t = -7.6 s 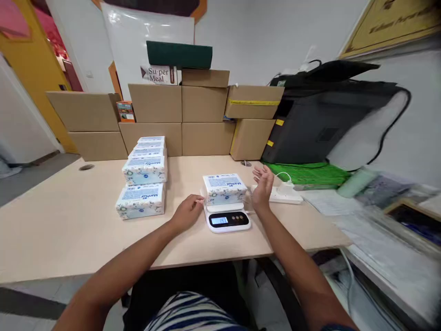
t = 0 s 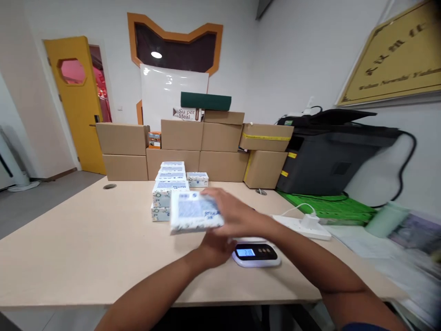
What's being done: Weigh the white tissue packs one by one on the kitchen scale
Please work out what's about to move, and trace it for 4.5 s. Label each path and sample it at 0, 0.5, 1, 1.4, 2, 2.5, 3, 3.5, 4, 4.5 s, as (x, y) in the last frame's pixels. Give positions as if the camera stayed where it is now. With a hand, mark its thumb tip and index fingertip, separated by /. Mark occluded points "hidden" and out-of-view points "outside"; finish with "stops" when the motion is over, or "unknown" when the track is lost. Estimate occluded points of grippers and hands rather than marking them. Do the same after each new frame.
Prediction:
white tissue pack: (196, 211) (251, 217) (257, 211) stops
left hand: (235, 243)/(235, 225) (225, 228)/(224, 215) unknown
right hand: (210, 233)/(196, 198) (258, 228)/(244, 208) (275, 194)/(257, 190) (267, 198)/(251, 196) (262, 199)/(242, 201) (266, 202)/(245, 203) (268, 200)/(247, 202) (271, 200)/(248, 201) stops

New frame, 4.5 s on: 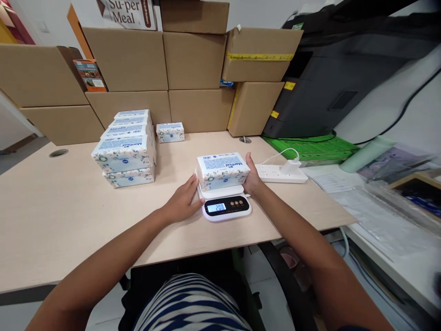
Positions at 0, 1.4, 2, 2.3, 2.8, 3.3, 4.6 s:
white tissue pack: (223, 171) (223, 171) (223, 171) (223, 171) (223, 171) (223, 171) (206, 158)
left hand: (206, 199)/(198, 177) (204, 190)/(194, 171) (203, 189)/(194, 171) (203, 189)/(195, 171) (202, 188)/(193, 171) (202, 188)/(194, 170) (198, 187)/(203, 182)
right hand: (246, 149)/(222, 154) (256, 148)/(234, 150) (259, 147)/(235, 150) (259, 147)/(235, 150) (259, 147)/(235, 150) (259, 147)/(235, 151) (213, 165)/(220, 131)

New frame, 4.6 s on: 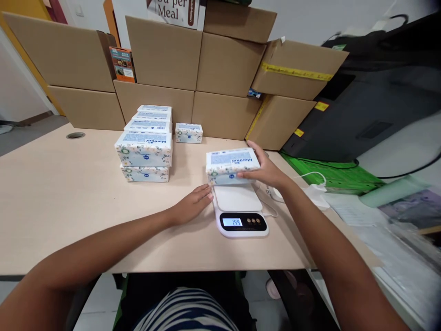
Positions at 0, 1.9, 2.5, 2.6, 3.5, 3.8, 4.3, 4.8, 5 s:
white tissue pack: (232, 166) (188, 120) stops
white tissue pack: (144, 149) (144, 149) (144, 149) (144, 149) (144, 149) (144, 149) (144, 149) (164, 148) (227, 161)
left hand: (217, 195)/(219, 189) (211, 196)/(214, 190) (211, 195)/(212, 188) (211, 195)/(211, 188) (210, 195)/(211, 188) (209, 194)/(211, 187) (126, 155)/(103, 136) (147, 169)/(138, 139) (214, 191)/(200, 151)

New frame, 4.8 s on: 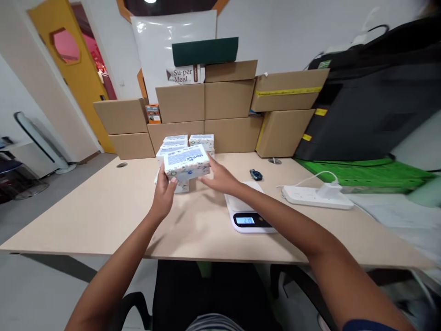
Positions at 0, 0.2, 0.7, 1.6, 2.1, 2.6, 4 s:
white tissue pack: (187, 163) (234, 167) (255, 183) (253, 183) (253, 183) (253, 183) (210, 162)
left hand: (177, 176)/(169, 158) (222, 186)/(212, 162) (235, 185)/(231, 176) (209, 174)/(208, 172) (209, 176)/(208, 172) (211, 176)/(212, 172) (215, 165)/(202, 157)
right hand: (200, 178)/(203, 148) (243, 178)/(253, 148) (265, 195)/(268, 175) (310, 179)/(309, 170) (310, 180)/(312, 171) (310, 179)/(311, 171) (220, 167)/(220, 162)

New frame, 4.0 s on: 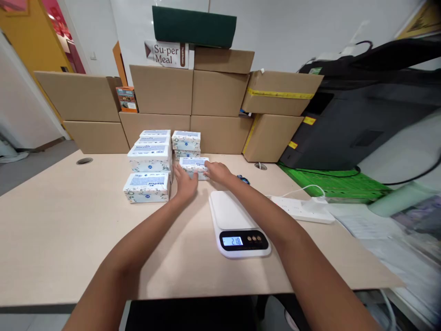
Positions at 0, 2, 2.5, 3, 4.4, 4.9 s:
white tissue pack: (147, 187) (159, 186) (240, 201) (240, 198) (232, 199) (205, 172)
left hand: (200, 172)/(186, 161) (132, 193)/(149, 172) unknown
right hand: (206, 174)/(205, 167) (176, 189)/(171, 178) (271, 194)/(264, 190) (273, 179)/(253, 172) unknown

